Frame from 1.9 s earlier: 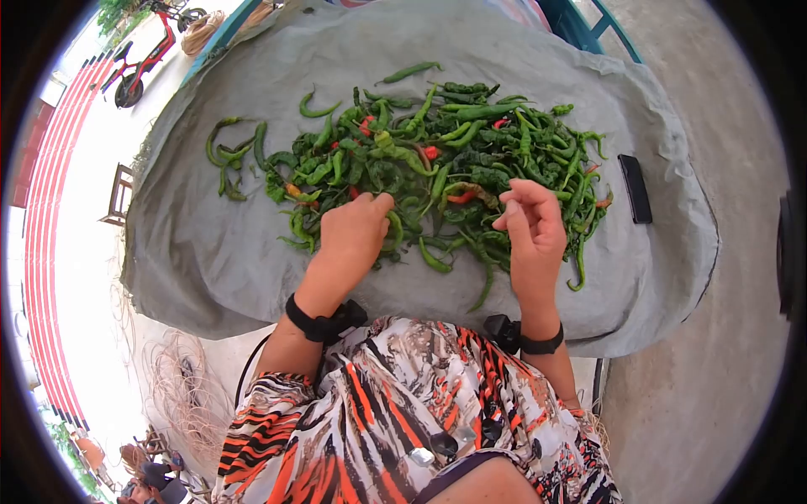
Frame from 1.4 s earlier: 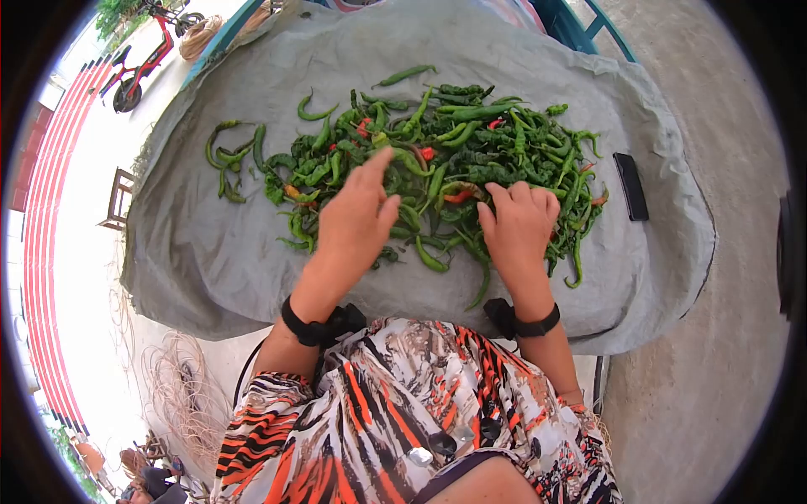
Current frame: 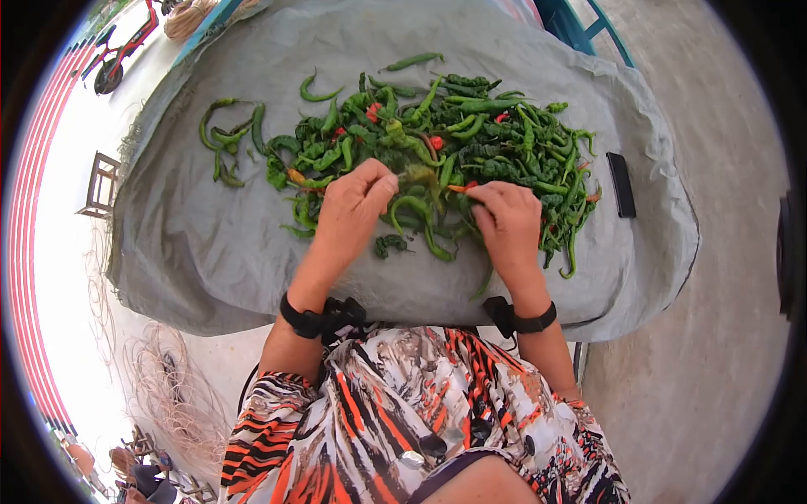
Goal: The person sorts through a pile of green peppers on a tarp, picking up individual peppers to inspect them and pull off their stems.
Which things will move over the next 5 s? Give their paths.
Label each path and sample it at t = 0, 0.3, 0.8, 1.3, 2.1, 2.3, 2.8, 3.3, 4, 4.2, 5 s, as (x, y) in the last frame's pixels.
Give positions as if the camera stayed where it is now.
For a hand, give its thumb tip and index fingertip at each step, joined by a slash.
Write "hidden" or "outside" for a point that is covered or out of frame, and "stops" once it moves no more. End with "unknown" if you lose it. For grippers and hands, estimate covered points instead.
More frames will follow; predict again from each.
short dark wrinkled pepper: hidden (502, 187) (503, 215) (434, 175) (428, 178) hidden hidden hidden hidden hidden hidden
dark green pepper: hidden hidden hidden hidden (485, 212) (470, 188) (431, 169) hidden hidden hidden hidden
green pepper: hidden hidden hidden hidden hidden hidden hidden (471, 212) (441, 213) hidden hidden
long bright green pepper: hidden hidden hidden hidden hidden hidden hidden hidden (538, 207) (543, 201) (481, 153)
left hand: (392, 178)/(392, 189) (420, 191)/(408, 164) (478, 233)/(474, 219) (439, 194)/(436, 183) (451, 199)/(458, 197) (415, 180)/(434, 179) (444, 206)/(444, 188) (455, 196)/(458, 197) (412, 181)/(407, 178) (457, 204)/(451, 175) (466, 214)/(460, 212)
right hand: (480, 211)/(477, 192) (510, 197)/(515, 179) (518, 206)/(500, 197) (493, 237)/(492, 224) (505, 231)/(502, 201) (510, 228)/(514, 192) (475, 229)/(469, 221) (488, 221)/(485, 198) (560, 173)/(555, 151) (572, 166)/(569, 146) (565, 161)/(558, 143)

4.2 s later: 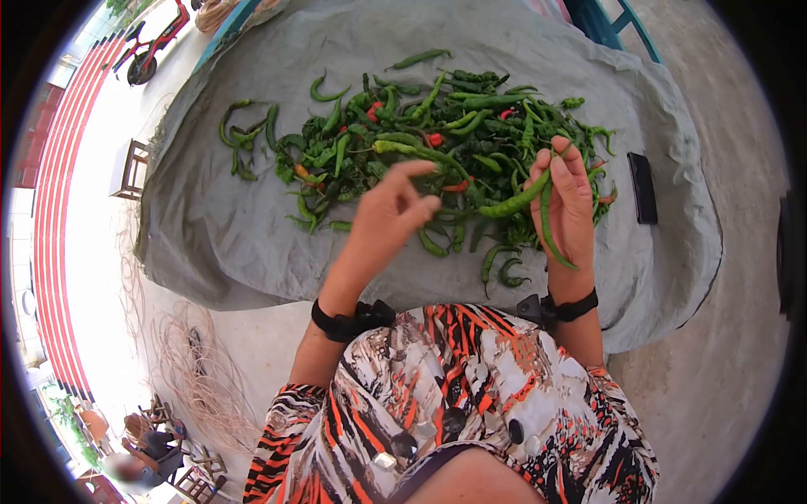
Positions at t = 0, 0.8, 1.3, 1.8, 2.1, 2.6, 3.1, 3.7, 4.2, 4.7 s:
long bright green pepper: (516, 200) (455, 151) (389, 148) (392, 145) (392, 145) (392, 145) (392, 145) hidden hidden hidden
thin curved green pepper: (547, 229) (536, 220) (469, 177) (444, 212) hidden hidden hidden hidden hidden hidden
left hand: (434, 201)/(432, 172) (449, 211)/(445, 209) (413, 203)/(408, 178) (417, 202)/(416, 176) (459, 233)/(462, 219) (434, 181)/(428, 152) (474, 215)/(472, 182) (466, 241)/(469, 212) (456, 214)/(450, 185) (445, 171)/(446, 154)
right hand: (558, 164)/(555, 141) (554, 158)/(548, 139) (499, 175)/(496, 153) (508, 232)/(494, 217) (478, 235)/(476, 209) (493, 158)/(493, 141) (521, 191)/(503, 184) (472, 144)/(465, 117) (489, 162)/(482, 121) (484, 206)/(477, 164)

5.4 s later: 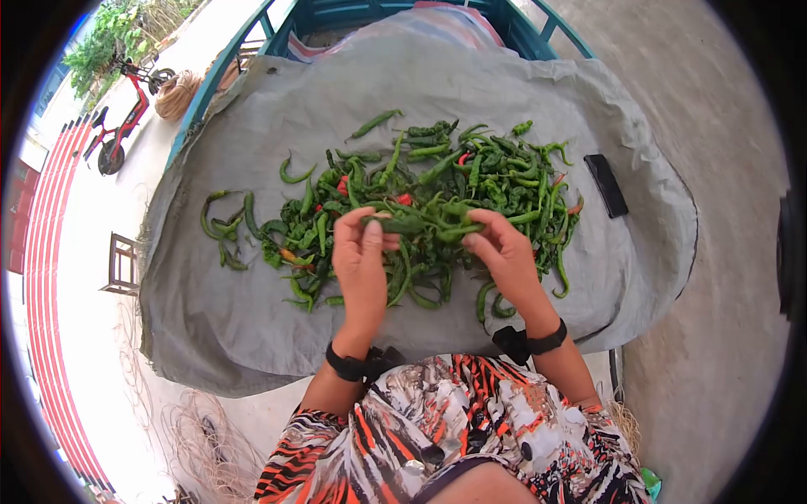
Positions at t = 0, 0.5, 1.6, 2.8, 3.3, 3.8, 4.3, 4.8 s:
long smooth green pepper: (459, 231) (471, 206) (426, 206) hidden hidden hidden hidden hidden
slender green pepper: hidden (447, 220) (427, 223) hidden hidden hidden hidden hidden
pointed light green pepper: hidden hidden hidden hidden hidden (420, 205) (410, 212) (351, 216)
left hand: (374, 224)/(374, 209) (429, 230)/(428, 216) (373, 226)/(388, 241) (426, 242)/(429, 218) (419, 227)/(422, 209) (417, 229)/(420, 204) (412, 223)/(429, 211) (432, 239)/(424, 224)
right hand: (471, 237)/(468, 219) (518, 209)/(497, 200) (461, 217)/(453, 206) (475, 217)/(473, 209) (458, 261)/(459, 254) (482, 250)/(478, 235) (430, 282)/(430, 243) (446, 275)/(451, 242)

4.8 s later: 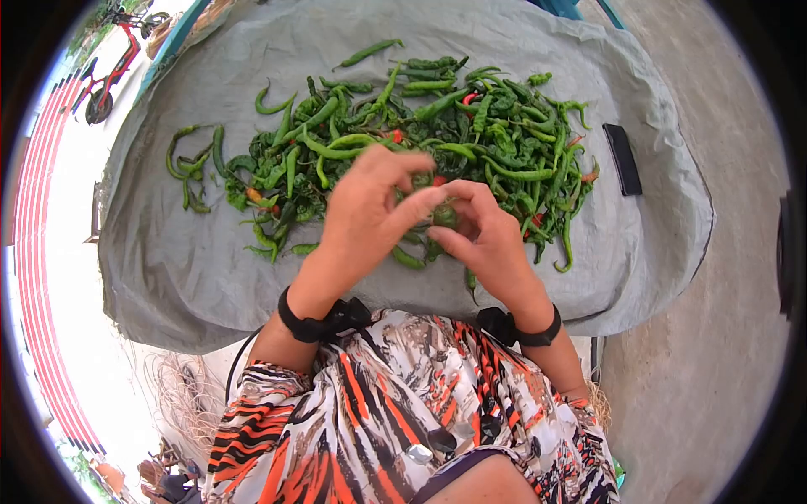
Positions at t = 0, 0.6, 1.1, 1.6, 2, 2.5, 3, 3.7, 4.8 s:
long tapered green pepper: hidden hidden (504, 185) (454, 193) (431, 206) hidden hidden hidden hidden
left hand: (423, 184)/(414, 164) (401, 165)/(377, 118) (461, 216)/(468, 186) (402, 213)/(400, 207) (381, 213)/(379, 209) (445, 199)/(435, 177) (422, 191)/(413, 161) (421, 208)/(422, 181) (392, 163)/(404, 157)
right hand: (436, 232)/(447, 191) (478, 217)/(467, 197) (504, 188)/(509, 169) (495, 194)/(486, 164) (472, 181)/(466, 162) (467, 219)/(465, 201) (464, 176)/(462, 137) (414, 136)/(417, 115) (485, 170)/(488, 150)

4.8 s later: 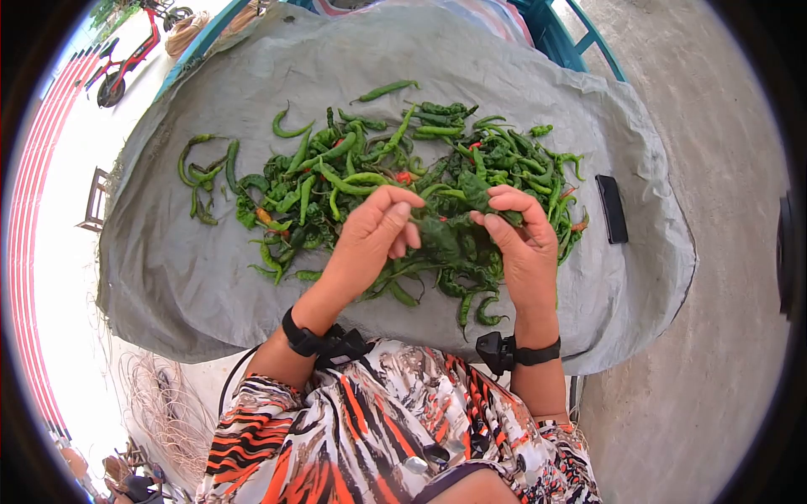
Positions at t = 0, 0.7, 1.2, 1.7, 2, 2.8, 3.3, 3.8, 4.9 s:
thick straight green pepper: (479, 195) (465, 224) (480, 231) (416, 188) (413, 269) stops
long green pepper with curved tip: hidden hidden hidden hidden hidden hidden (458, 194) (454, 198) (520, 208)
slightly wavy green pepper: (386, 89) (386, 89) (386, 89) (386, 89) (386, 89) (386, 89) (386, 89) (414, 125) hidden
left hand: (406, 205)/(417, 200) (442, 234)/(445, 222) (450, 253)/(451, 230) (426, 257)/(426, 208) (423, 256)/(429, 211) (379, 125)/(378, 106) (381, 112)/(379, 97) (392, 134)/(388, 120) (454, 187)/(446, 213)
right hand: (490, 220)/(494, 202) (520, 206)/(501, 205) (546, 205)/(487, 199) (459, 141)/(459, 100) (445, 144)/(436, 94) (446, 209)/(430, 166) (449, 216)/(469, 164) (448, 216)/(469, 165) (513, 212)/(497, 195)

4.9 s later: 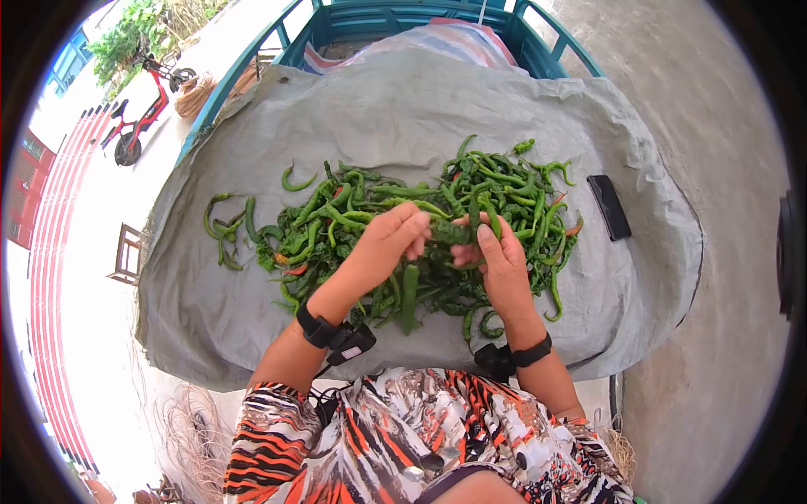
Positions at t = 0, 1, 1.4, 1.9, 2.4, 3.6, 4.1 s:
dark crinkled pepper: (450, 232) (416, 192) hidden hidden hidden hidden hidden
long green pepper with curved tip: (493, 222) (509, 243) (466, 255) (441, 247) (440, 196) (460, 206) (460, 206)
left hand: (424, 214)/(424, 237) (400, 207)/(392, 176) (458, 249)/(469, 241) (421, 203)/(430, 221) (391, 166)/(406, 170) (469, 257)/(472, 240) (438, 246)/(445, 220)
right hand: (484, 226)/(472, 214) (492, 244)/(483, 238) (452, 262)/(444, 243) (449, 274)/(441, 281) (480, 275)/(485, 260) (531, 282)/(529, 270) (489, 302)/(489, 284)

